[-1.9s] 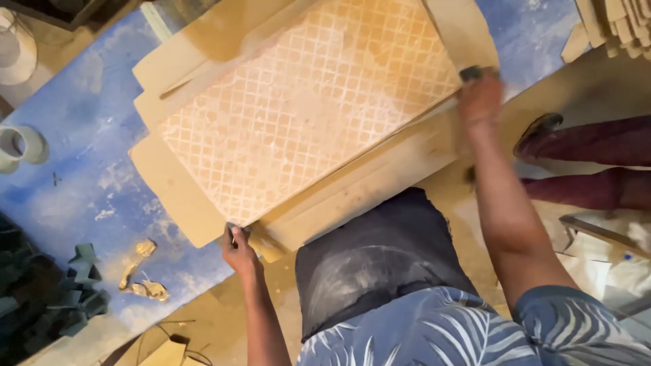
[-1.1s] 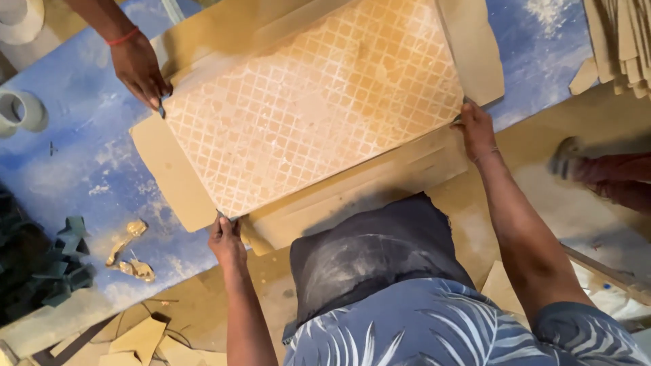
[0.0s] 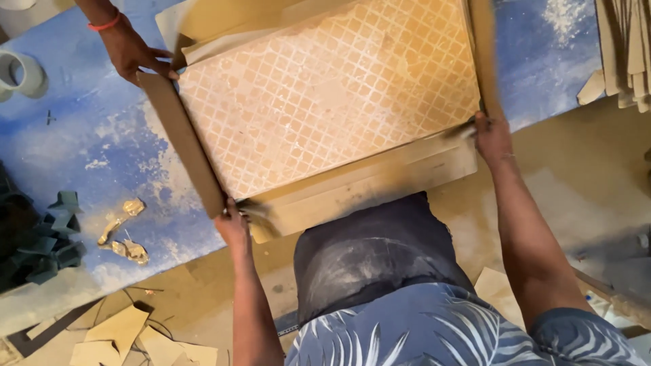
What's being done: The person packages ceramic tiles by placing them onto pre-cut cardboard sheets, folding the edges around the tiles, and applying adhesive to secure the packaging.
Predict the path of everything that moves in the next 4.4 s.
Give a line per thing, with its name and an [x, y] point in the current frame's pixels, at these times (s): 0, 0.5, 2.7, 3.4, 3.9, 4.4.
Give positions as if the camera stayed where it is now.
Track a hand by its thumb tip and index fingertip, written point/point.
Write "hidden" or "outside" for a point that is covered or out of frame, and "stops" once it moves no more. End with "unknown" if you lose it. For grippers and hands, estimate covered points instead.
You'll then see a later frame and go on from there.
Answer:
pre-cut cardboard sheet: [331, 102] [341, 95] outside hidden hidden hidden
pre-cut cardboard sheet: hidden hidden hidden [350, 76] [367, 79] [371, 89]
stack of ceramic tiles: [331, 94] [345, 89] outside hidden hidden hidden
left hand: [233, 198]/[228, 198] [254, 202]/[237, 177] [343, 137]/[325, 123] [332, 176]/[333, 128] [327, 177]/[325, 142] [282, 19]/[258, 6]
right hand: [474, 117]/[486, 93] [482, 120]/[481, 85] outside [370, 194]/[371, 172] [371, 154]/[361, 189] [372, 190]/[379, 213]

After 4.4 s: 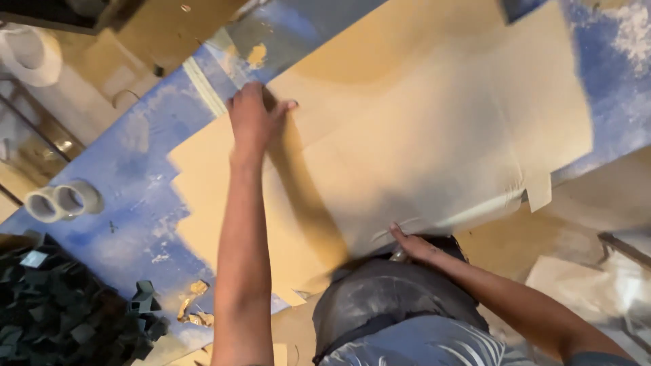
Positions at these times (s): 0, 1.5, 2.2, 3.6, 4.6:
pre-cut cardboard sheet: [387, 147] [326, 113] stops
dark plastic corner protector: hidden hidden hidden [266, 248] [269, 267]
dark plastic corner protector: hidden hidden hidden [340, 280] [521, 164]
left hand: [293, 106]/[267, 95] [167, 264]/[150, 256] [194, 251]/[176, 244] [264, 252]/[264, 236] [262, 264]/[270, 259]
right hand: [393, 227]/[401, 240] [191, 267]/[194, 247] [256, 261]/[243, 259] [341, 276]/[336, 270] [523, 164]/[527, 157]

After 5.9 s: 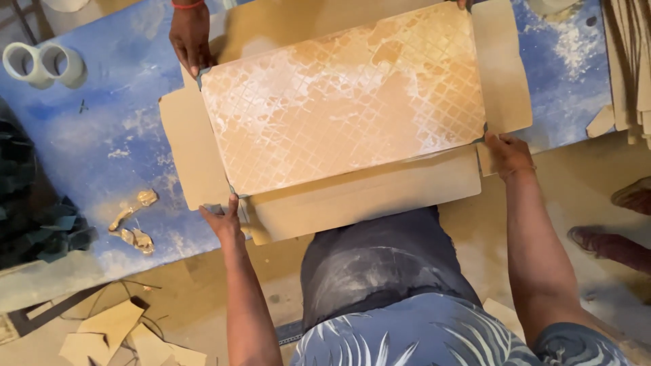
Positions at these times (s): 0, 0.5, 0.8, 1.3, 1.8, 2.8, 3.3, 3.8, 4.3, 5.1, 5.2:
pre-cut cardboard sheet: [346, 107] [336, 113] [345, 113] [346, 108] [343, 113] [341, 106] [336, 98] outside hidden hidden hidden
pre-cut cardboard sheet: hidden hidden hidden hidden hidden hidden hidden hidden [423, 28] [364, 81] [355, 68]
stack of ceramic tiles: [344, 102] [344, 102] [344, 102] [341, 99] [332, 120] [330, 111] [331, 95] outside hidden hidden hidden
left hand: [235, 196]/[201, 207] [236, 191]/[186, 213] [242, 187]/[234, 188] [265, 220]/[249, 177] [228, 213]/[210, 184] [279, 160]/[250, 183] [276, 142]/[245, 162] [292, 138]/[264, 134] [420, 210]/[443, 193] [335, 206]/[332, 164] [328, 210]/[326, 169]
right hand: [487, 135]/[496, 140] [481, 129]/[490, 121] [490, 130]/[493, 132] [474, 146]/[472, 106] [462, 159]/[472, 122] [593, 37]/outside unknown

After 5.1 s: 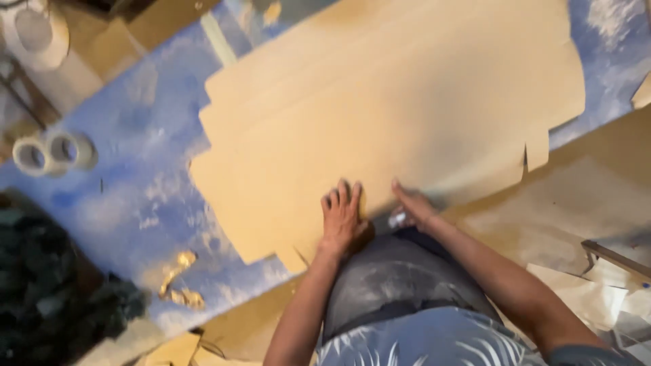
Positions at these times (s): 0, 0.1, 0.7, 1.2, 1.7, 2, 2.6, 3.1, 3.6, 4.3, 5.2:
pre-cut cardboard sheet: [392, 122] [380, 115] [384, 118] [399, 104] [372, 100] [396, 137] stops
dark plastic corner protector: hidden hidden hidden hidden hidden hidden hidden [268, 266] [298, 274] [295, 232] [289, 196]
dark plastic corner protector: hidden hidden hidden hidden hidden hidden hidden [273, 267] [306, 278] [374, 286] [388, 268]
left hand: [366, 220]/[356, 179] [360, 224]/[350, 184] [305, 57]/[286, 56] [383, 176]/[355, 136] [366, 248]/[364, 232] [284, 268]/[277, 258] [167, 231]/[155, 225] [267, 262]/[265, 258] [293, 259]/[309, 256] [286, 230]/[294, 217] [284, 192]/[276, 180]
right hand: [396, 174]/[392, 194] [390, 184]/[392, 197] [388, 210]/[393, 228] [413, 170]/[407, 182] [435, 147]/[427, 151] [407, 210]/[401, 210] [338, 238]/[341, 225] [263, 275]/[261, 257] [309, 278]/[303, 270] [372, 282]/[365, 268] [389, 267]/[385, 257]

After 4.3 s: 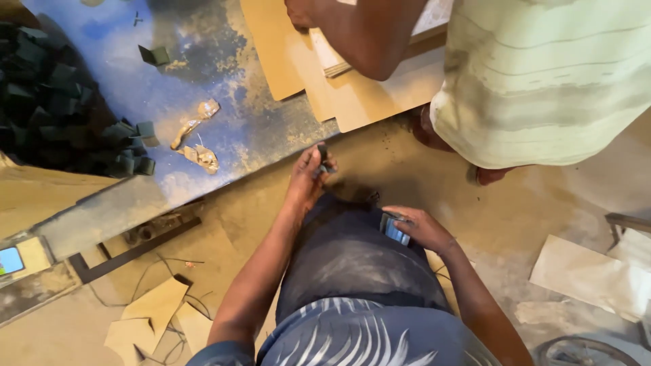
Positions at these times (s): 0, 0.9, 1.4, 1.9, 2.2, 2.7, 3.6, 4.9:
pre-cut cardboard sheet: [361, 71] [361, 71] [361, 71] [361, 71] [361, 71] [361, 71] [361, 71] [429, 76]
stack of ceramic tiles: [381, 30] [381, 30] [381, 30] [381, 30] [381, 30] [381, 30] [381, 30] [441, 50]
dark plastic corner protector: [323, 160] [318, 142] [333, 184] [322, 193] [317, 192] [316, 192] [312, 182] hidden
dark plastic corner protector: [395, 228] [407, 220] [473, 181] [555, 119] [537, 124] [526, 129] [558, 109] hidden
left hand: [316, 152]/[323, 146] [315, 133]/[307, 129] [334, 175]/[328, 177] [317, 180]/[321, 185] [307, 183]/[310, 183] [306, 181]/[309, 180] [307, 177]/[303, 177] [321, 199]/[322, 168]
right hand: [393, 222]/[386, 210] [409, 218]/[405, 209] [489, 176]/[486, 166] [557, 114]/[571, 104] [558, 105]/[537, 104] [546, 106]/[532, 107] [562, 101]/[562, 98] [550, 119]/[548, 73]

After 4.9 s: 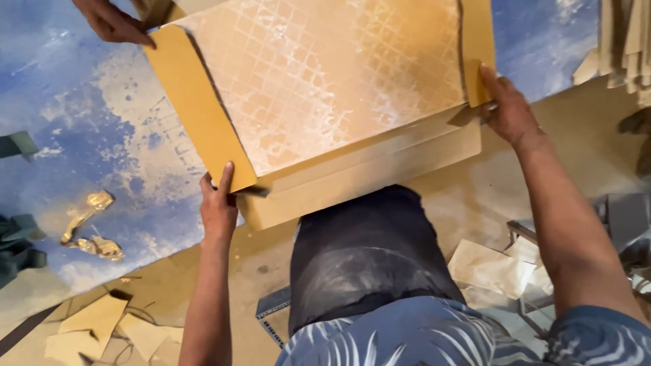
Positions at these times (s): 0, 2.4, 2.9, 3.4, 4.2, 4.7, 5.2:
pre-cut cardboard sheet: [325, 86] [290, 8] hidden hidden hidden hidden hidden
pre-cut cardboard sheet: hidden hidden [405, 32] [360, 62] [354, 85] [369, 70] [309, 65]
stack of ceramic tiles: [325, 71] outside hidden hidden hidden hidden hidden
left hand: [231, 196]/[228, 165] [278, 106]/[241, 100] [428, 233]/[448, 205] [326, 163]/[323, 109] [259, 21]/outside [356, 111]/[353, 65] [127, 124]/[112, 114]

